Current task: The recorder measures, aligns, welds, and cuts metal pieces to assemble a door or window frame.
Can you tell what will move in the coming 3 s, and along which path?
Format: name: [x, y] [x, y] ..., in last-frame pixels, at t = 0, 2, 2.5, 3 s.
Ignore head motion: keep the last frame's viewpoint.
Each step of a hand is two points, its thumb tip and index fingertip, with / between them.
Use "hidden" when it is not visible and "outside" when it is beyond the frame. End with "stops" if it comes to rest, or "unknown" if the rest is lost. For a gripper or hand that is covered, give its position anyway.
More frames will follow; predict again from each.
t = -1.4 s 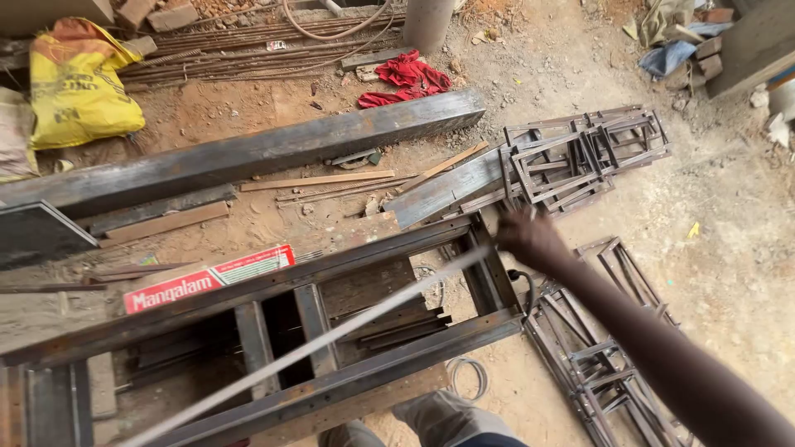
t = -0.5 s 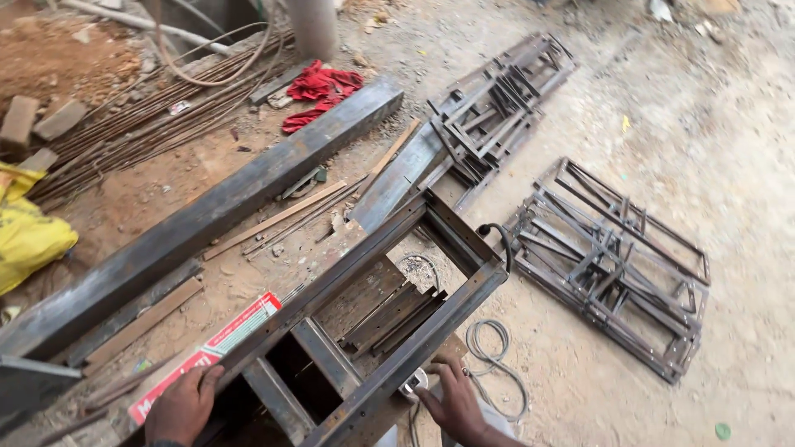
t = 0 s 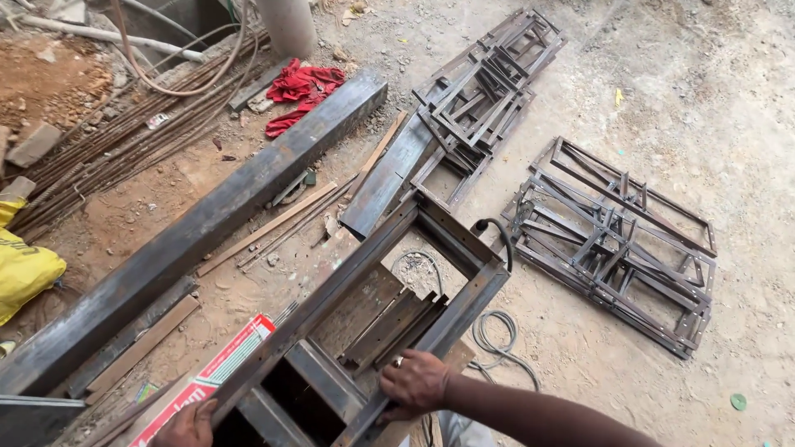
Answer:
rectangular steel angle frame: [302, 395] hidden hidden [326, 355]

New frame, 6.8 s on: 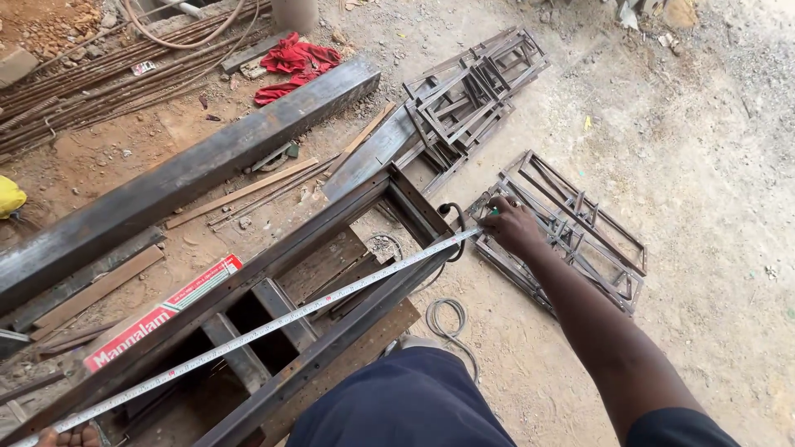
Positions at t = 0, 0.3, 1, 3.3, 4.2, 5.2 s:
silver tape measure: [488, 221] [487, 221] hidden [316, 274] stops
black welding electrode holder: hidden hidden hidden [427, 217] [402, 214] [405, 215]
right hand: [484, 230]/[480, 227] [482, 232]/[479, 229] [398, 308]/[393, 301] [411, 247]/[433, 216] [390, 246]/[424, 198] [394, 247]/[425, 197]

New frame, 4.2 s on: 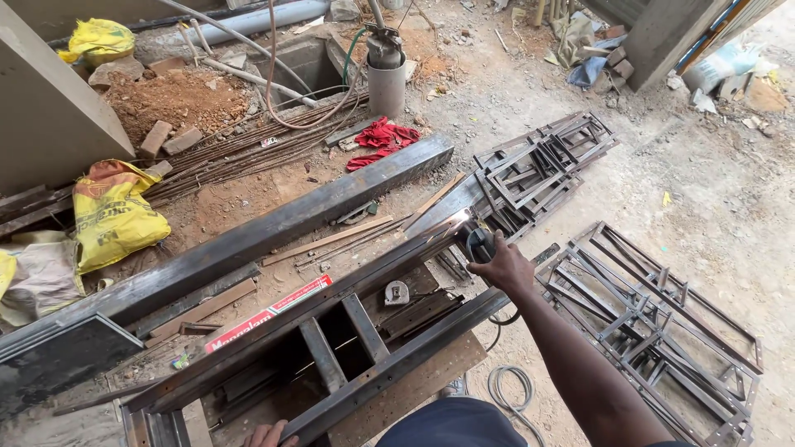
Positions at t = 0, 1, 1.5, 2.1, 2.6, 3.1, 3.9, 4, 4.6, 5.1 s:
black welding electrode holder: [478, 242] [480, 244] [478, 244] [532, 279] [538, 297] [531, 296] [529, 295] [529, 294] [538, 294] [268, 356]
right hand: [466, 269]/[499, 231] [470, 271]/[499, 231] [469, 272]/[499, 230] [513, 314]/[549, 280] [517, 331]/[554, 297] [510, 332]/[547, 294] [509, 333]/[543, 295] [509, 332]/[543, 295] [514, 330]/[551, 293] [299, 417]/[304, 334]

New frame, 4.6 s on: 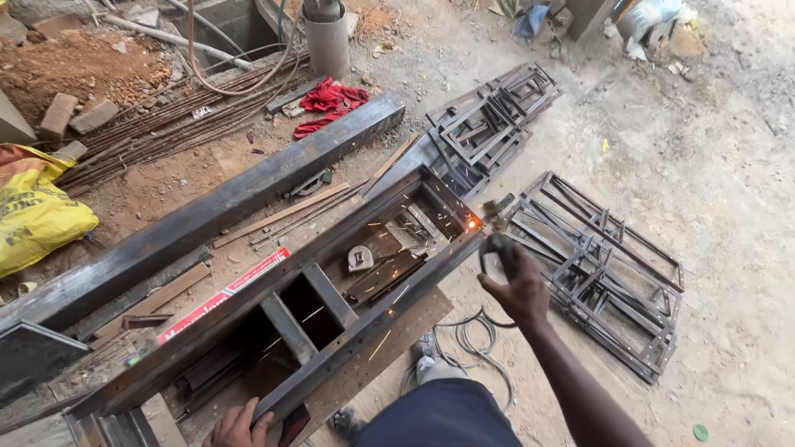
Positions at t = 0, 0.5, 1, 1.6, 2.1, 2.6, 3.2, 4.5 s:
black welding electrode holder: [498, 246] [226, 345] [114, 410] [122, 415] [126, 414] [124, 414] [113, 405] outside
left hand: [268, 418]/[256, 402] [280, 408]/[269, 393] [275, 406]/[260, 402] [277, 408]/[266, 402] [275, 408]/[266, 405] [277, 406]/[266, 401] [274, 405]/[266, 404] [274, 389]/[287, 378]
right hand: [478, 282]/[510, 244] [269, 401]/[264, 316] [146, 439]/[125, 381] outside/[133, 386] [155, 445]/[134, 385] [158, 443]/[136, 385] [136, 441]/[129, 378] outside

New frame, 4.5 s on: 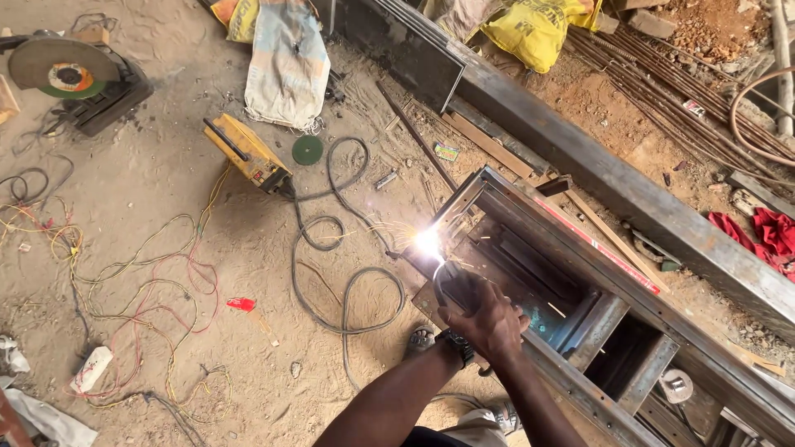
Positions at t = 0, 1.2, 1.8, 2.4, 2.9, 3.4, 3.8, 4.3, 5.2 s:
black welding electrode holder: [455, 284] [454, 283] [453, 287] hidden hidden hidden outside outside outside
left hand: [511, 318]/[515, 322] [517, 339]/[531, 316] [519, 340]/[522, 321] [538, 348]/[544, 313] [684, 312]/[689, 303] [639, 302]/[636, 299] [658, 310]/[653, 307] outside outside
right hand: [440, 315]/[469, 276] [440, 318]/[471, 277] [441, 322]/[471, 282] outside unknown

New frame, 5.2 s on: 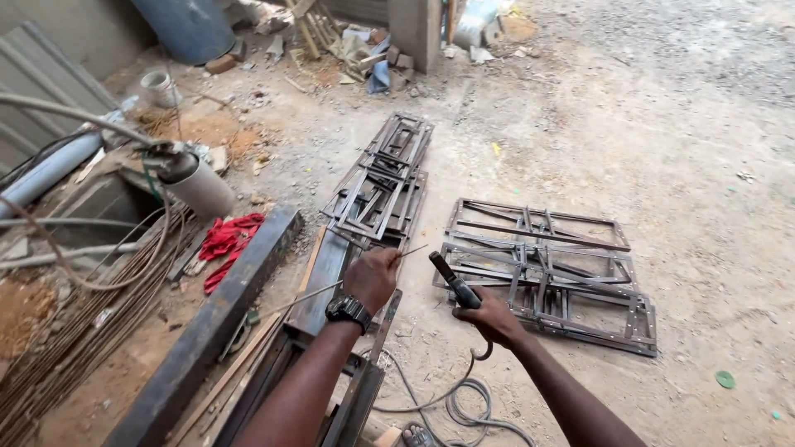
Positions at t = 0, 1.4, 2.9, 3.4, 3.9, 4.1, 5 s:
rectangular steel angle frame: [304, 404] [304, 404] [304, 404] [304, 404] [304, 404] [304, 404] outside
black welding electrode holder: [460, 288] [399, 383] [420, 320] [366, 286] hidden hidden hidden
thin welding electrode rod: [348, 279] [244, 429] [375, 286] hidden hidden hidden hidden
left hand: [397, 259]/[399, 255] [278, 429]/[253, 444] outside unknown
right hand: [453, 314]/[464, 308] [399, 422]/[401, 380] [409, 356]/[422, 323] [368, 310]/[379, 279] [370, 391]/[352, 370] outside/[333, 427] [219, 434]/[215, 415]

